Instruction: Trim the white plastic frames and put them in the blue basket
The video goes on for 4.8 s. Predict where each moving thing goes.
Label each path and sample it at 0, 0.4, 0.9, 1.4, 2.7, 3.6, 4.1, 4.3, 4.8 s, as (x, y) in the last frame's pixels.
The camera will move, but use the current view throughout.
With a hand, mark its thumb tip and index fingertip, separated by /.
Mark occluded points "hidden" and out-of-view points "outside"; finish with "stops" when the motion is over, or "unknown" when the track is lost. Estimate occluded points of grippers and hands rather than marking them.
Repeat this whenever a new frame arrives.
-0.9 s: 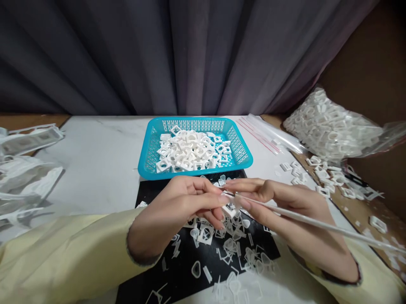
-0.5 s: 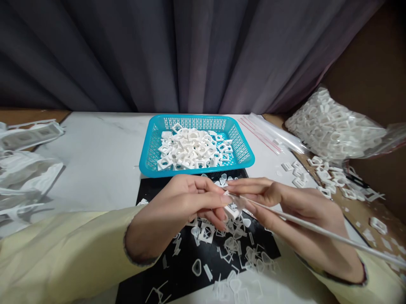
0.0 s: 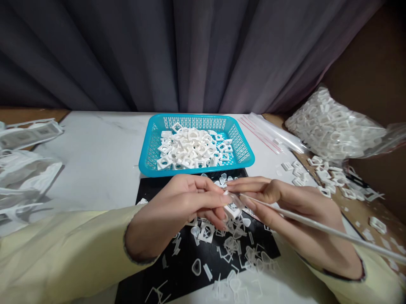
long thin trimming tool: (318, 225) (317, 239) (317, 243) (318, 221) (324, 228) (317, 256) (317, 224) (320, 228) (320, 233)
left hand: (235, 198)/(229, 206) (232, 202)/(227, 206) (236, 200)/(229, 208) (232, 204)/(228, 205) (236, 203)/(229, 212) (230, 202)/(228, 206) (231, 204)/(223, 209) (232, 206)/(225, 210) (230, 208)/(226, 208)
right hand: (250, 207)/(266, 223) (251, 209)/(260, 226) (247, 201)/(251, 212) (248, 203)/(264, 221) (255, 209)/(264, 225) (245, 211)/(245, 220) (257, 209)/(272, 227) (251, 211)/(263, 229) (251, 210)/(264, 233)

